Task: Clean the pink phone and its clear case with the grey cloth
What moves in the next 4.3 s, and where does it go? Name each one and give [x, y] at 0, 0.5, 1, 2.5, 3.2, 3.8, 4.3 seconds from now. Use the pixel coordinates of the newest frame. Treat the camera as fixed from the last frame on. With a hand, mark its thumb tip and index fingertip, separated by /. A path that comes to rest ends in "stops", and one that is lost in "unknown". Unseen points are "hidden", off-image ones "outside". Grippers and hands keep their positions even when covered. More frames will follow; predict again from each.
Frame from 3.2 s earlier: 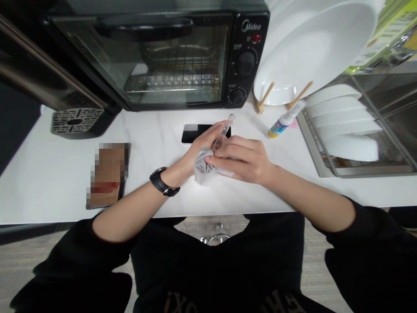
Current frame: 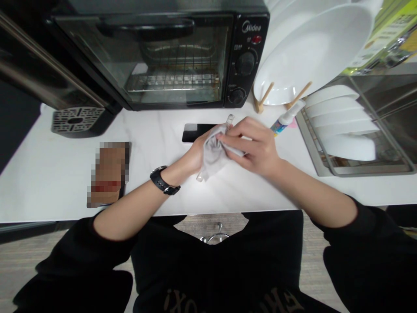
clear phone case: [216, 147] [219, 148] [223, 149] [223, 149] [227, 151] [225, 148] [223, 145]
grey cloth: [215, 150] [240, 136] [235, 130] [229, 135] [225, 140] [221, 151] [234, 126]
left hand: [225, 135]/[225, 132] [234, 144]/[244, 131] [241, 154]/[246, 115] [245, 171]/[245, 127] [248, 176]/[243, 131] [253, 177]/[252, 134] [242, 167]/[242, 137]
right hand: [223, 152]/[212, 141] [245, 128]/[240, 121] [250, 119]/[243, 111] [237, 138]/[228, 121] [232, 147]/[219, 133] [227, 162]/[209, 146] [246, 130]/[236, 107]

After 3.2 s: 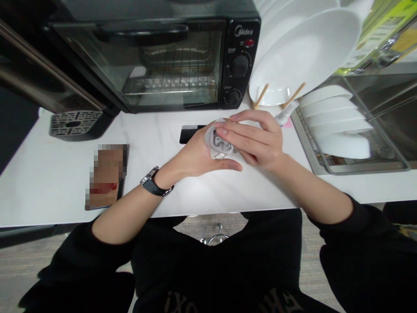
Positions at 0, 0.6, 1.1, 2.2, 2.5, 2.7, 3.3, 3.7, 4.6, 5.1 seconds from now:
grey cloth: [220, 141] [216, 152] [228, 126] [213, 149] [214, 148] [226, 135] [213, 151] [226, 133] [225, 132] [212, 151]
left hand: [243, 176]/[238, 132] [247, 177]/[246, 135] [236, 167]/[237, 138] [242, 170]/[241, 136] [239, 172]/[240, 133] [234, 167]/[236, 135] [240, 173]/[241, 138] [235, 170]/[238, 137] [237, 172]/[239, 134] [247, 174]/[244, 139]
right hand: [227, 148]/[214, 134] [223, 162]/[205, 147] [240, 131]/[229, 109] [229, 155]/[211, 133] [228, 155]/[209, 140] [237, 136]/[227, 119] [228, 158]/[211, 141] [237, 134]/[226, 117] [235, 134]/[225, 115] [223, 159]/[209, 144]

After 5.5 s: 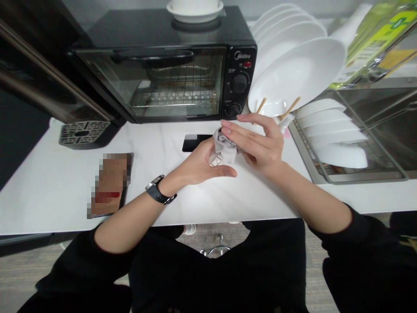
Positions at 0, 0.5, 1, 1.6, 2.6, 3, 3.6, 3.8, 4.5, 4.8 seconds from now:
pink phone: [196, 141] [196, 141] [196, 141] [196, 141] [209, 144] [207, 143] [206, 140] [206, 133] [208, 129] [211, 137]
clear phone case: [218, 157] hidden hidden [206, 150] [215, 185] stops
grey cloth: [225, 146] [220, 154] [212, 158] [231, 129] [241, 131] [241, 132] [234, 137] [239, 141] [225, 169] [229, 143]
left hand: [239, 179]/[237, 146] [241, 181]/[239, 150] [241, 180]/[239, 154] [176, 97]/[233, 126] [219, 153]/[216, 134] [212, 155]/[214, 132] [215, 150]/[217, 130] [213, 140]/[208, 118] [198, 115]/[221, 121] [200, 119]/[224, 119]
right hand: [232, 145]/[223, 131] [228, 154]/[219, 140] [225, 170]/[212, 151] [247, 134]/[237, 112] [250, 125]/[237, 113] [251, 125]/[236, 115] [247, 129]/[232, 121] [248, 132]/[232, 128] [220, 165]/[213, 167] [241, 136]/[229, 130]

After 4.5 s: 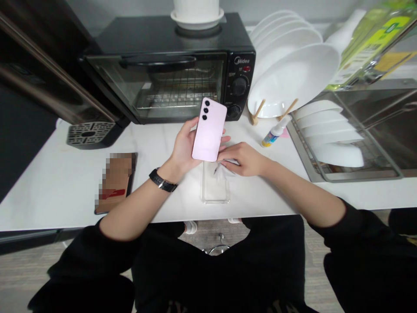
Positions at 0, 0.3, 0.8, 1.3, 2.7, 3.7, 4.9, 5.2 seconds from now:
pink phone: [209, 130] [213, 137] [217, 143] [221, 147] [214, 138] stops
grey cloth: [225, 168] [229, 143] [236, 130] [231, 120] [224, 145] [216, 153] [216, 156] [227, 142]
left hand: [200, 116]/[221, 122] [202, 120]/[225, 120] [210, 121]/[232, 130] [214, 124]/[237, 137] [204, 117]/[230, 126] [196, 121]/[223, 121] [199, 123]/[225, 121] [199, 123]/[223, 119]
right hand: [221, 164]/[214, 166] [241, 136]/[230, 130] [240, 136]/[233, 130] [233, 135]/[224, 133] [230, 146]/[214, 145] [220, 156]/[208, 159] [221, 157]/[207, 161] [233, 142]/[217, 143]

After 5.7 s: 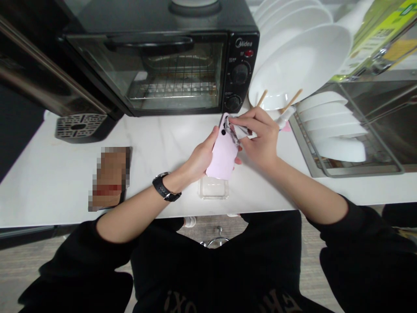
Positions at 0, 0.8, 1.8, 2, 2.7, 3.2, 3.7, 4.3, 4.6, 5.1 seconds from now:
pink phone: [224, 147] [209, 131] [221, 140] [211, 131] [226, 150] [215, 136] [215, 136] [223, 148] [218, 138] [206, 129]
grey cloth: [237, 131] [228, 142] [222, 152] [218, 156] [238, 130] [217, 158] [233, 136] [232, 140] [219, 158] [229, 144]
left hand: [218, 124]/[240, 137] [194, 115]/[221, 111] [211, 122]/[230, 123] [196, 114]/[224, 113] [219, 127]/[244, 138] [202, 119]/[228, 117] [203, 116]/[227, 116] [218, 126]/[234, 135] [207, 121]/[228, 121] [190, 112]/[218, 110]
right hand: [239, 126]/[226, 120] [229, 139]/[214, 143] [222, 146]/[210, 148] [216, 155]/[208, 158] [239, 125]/[228, 119] [216, 156]/[206, 158] [234, 131]/[221, 130] [227, 134]/[219, 131] [220, 152]/[207, 156] [226, 141]/[215, 142]

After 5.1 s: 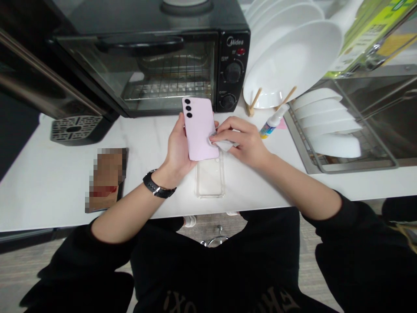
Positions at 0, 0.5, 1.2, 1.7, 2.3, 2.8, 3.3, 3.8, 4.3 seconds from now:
pink phone: [201, 129] [220, 146] [202, 130] [208, 134] [215, 138] [201, 129] [211, 132] [222, 149] [204, 128]
grey cloth: [223, 143] [230, 131] [218, 152] [232, 129] [213, 158] [221, 143] [229, 132] [231, 132] [213, 161]
left hand: [184, 112]/[213, 109] [213, 126]/[234, 132] [187, 114]/[215, 112] unknown
right hand: [220, 140]/[210, 142] [221, 127]/[216, 125] [213, 153]/[206, 152] [228, 125]/[219, 122] [212, 152]/[202, 156] [220, 139]/[207, 142] [225, 128]/[216, 126] [229, 128]/[218, 126] [211, 154]/[201, 161]

